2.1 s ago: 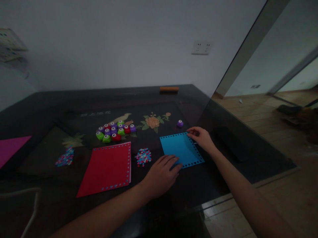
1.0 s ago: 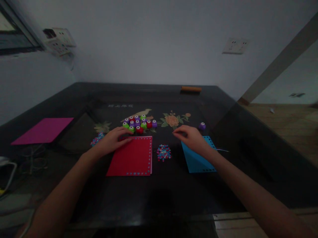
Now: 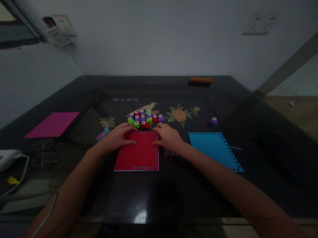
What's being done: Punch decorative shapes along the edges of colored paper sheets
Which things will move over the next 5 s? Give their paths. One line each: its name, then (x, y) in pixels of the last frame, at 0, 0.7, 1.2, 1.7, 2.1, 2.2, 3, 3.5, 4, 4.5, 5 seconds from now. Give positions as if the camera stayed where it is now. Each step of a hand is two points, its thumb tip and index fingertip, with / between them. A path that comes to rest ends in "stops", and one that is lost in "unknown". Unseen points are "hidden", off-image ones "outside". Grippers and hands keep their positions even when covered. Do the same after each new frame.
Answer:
red paper sheet with punched edges: (139, 151) (139, 151) (137, 146) (144, 136) (166, 133) (171, 134) (182, 131) (181, 130) (183, 129) (187, 126) (188, 125)
left hand: (137, 142)/(138, 132) (135, 134)/(135, 133) (131, 126)/(128, 126) (134, 125)/(135, 121) (155, 142)/(151, 150) (160, 143)/(154, 152) (170, 136)/(164, 146) (172, 136)/(166, 145) (173, 137)/(169, 145) (133, 110)/(133, 111) (134, 126)/(135, 122)
right hand: (152, 144)/(152, 130) (153, 143)/(153, 132) (150, 138)/(150, 134) (156, 130)/(156, 131) (177, 129)/(176, 128) (182, 130)/(180, 128) (186, 140)/(182, 134) (186, 139)/(183, 134) (186, 140)/(184, 134) (188, 136)/(186, 130) (188, 135)/(187, 129)

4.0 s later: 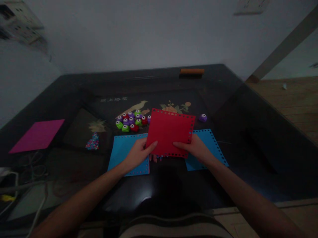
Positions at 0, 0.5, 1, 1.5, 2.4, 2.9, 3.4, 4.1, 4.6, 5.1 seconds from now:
red paper sheet with punched edges: (170, 133) (174, 129) (175, 127) (175, 127) (182, 121) (182, 121) (183, 121) (179, 124) stops
small green craft punch: (126, 128) (126, 128) (126, 128) (125, 129) (156, 146) (160, 145) stops
left hand: (160, 142)/(158, 149) (118, 117)/(119, 116) (123, 130)/(124, 125) (124, 130)/(125, 126) (162, 153)/(164, 138) (162, 150)/(164, 143) (163, 152)/(165, 141) (162, 146)/(161, 144) (162, 146)/(161, 143) (162, 145)/(163, 142)
right hand: (173, 143)/(172, 136) (175, 139)/(175, 131) (175, 138)/(176, 130) (176, 138)/(176, 131) (179, 135)/(180, 126) (179, 135)/(182, 124) (179, 136)/(181, 126) (175, 139)/(178, 127) (174, 140)/(175, 132) (174, 139)/(176, 130)

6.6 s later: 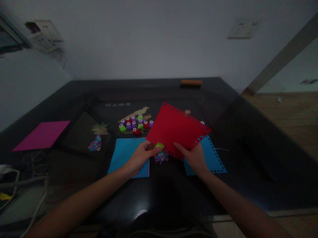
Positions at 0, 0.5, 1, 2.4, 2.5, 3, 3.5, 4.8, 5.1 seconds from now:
left hand: (163, 148)/(163, 146) (162, 148)/(161, 146) (162, 148)/(162, 145) (162, 148)/(163, 145) (163, 148)/(164, 145) (163, 149)/(165, 148) (163, 149)/(165, 149) (159, 154)/(165, 146) (153, 157)/(164, 147)

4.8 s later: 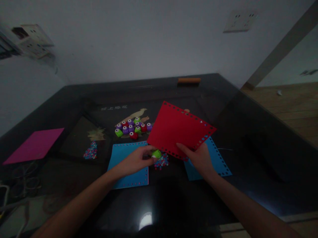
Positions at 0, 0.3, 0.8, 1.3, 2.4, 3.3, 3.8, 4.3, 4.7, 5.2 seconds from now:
red paper sheet with punched edges: (180, 130) (180, 129) (181, 129) (180, 130) (201, 159) (200, 158) (203, 153) (207, 151) (206, 156) (204, 156)
small green craft punch: (157, 155) (155, 156) (154, 155) (154, 152) (189, 114) (195, 116) (198, 117) stops
left hand: (158, 160)/(164, 151) (152, 163)/(163, 151) (155, 160)/(161, 151) (156, 153)/(161, 150) (194, 116)/(193, 114) unknown
right hand: (177, 143)/(178, 137) (177, 143)/(178, 136) (181, 140)/(179, 136) (184, 136)/(183, 132) (208, 156)/(201, 143) (207, 155)/(200, 143) (211, 149)/(205, 139) (214, 148)/(210, 138) (211, 149)/(207, 139) (210, 150)/(206, 140)

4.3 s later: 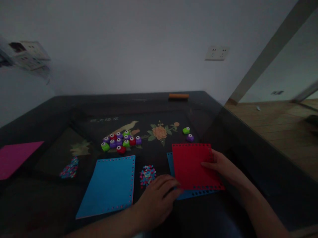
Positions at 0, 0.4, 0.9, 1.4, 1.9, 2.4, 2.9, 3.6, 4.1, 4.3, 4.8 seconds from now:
red paper sheet with punched edges: (195, 166) (193, 171) (192, 171) (192, 171) (192, 171) (192, 171) (192, 171) (190, 173) stops
left hand: (169, 197)/(184, 192) (174, 195)/(180, 179) stops
right hand: (200, 162)/(197, 151) (198, 163)/(195, 152) (197, 165)/(194, 154) (196, 165)/(192, 153) (196, 166)/(193, 155) (196, 166)/(193, 155) (196, 166)/(194, 155) (202, 156)/(202, 147) (198, 159)/(198, 152) stops

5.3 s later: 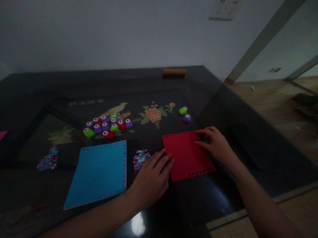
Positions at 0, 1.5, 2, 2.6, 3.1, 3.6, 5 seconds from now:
blue paper sheet with punched edges: (100, 172) (100, 172) (100, 172) (99, 172) (98, 173) (95, 172) (102, 155)
left hand: (165, 174)/(175, 161) (90, 148)/(97, 141) (99, 160)/(100, 141) (98, 162)/(101, 144) (96, 162)/(98, 146) (88, 151)/(88, 146) (106, 179)/(111, 172)
right hand: (196, 141)/(195, 133) (195, 130)/(194, 125) (116, 157)/(120, 139) (118, 160)/(119, 141) (118, 159)/(116, 143) (117, 150)/(113, 146) (119, 125)/(124, 125)

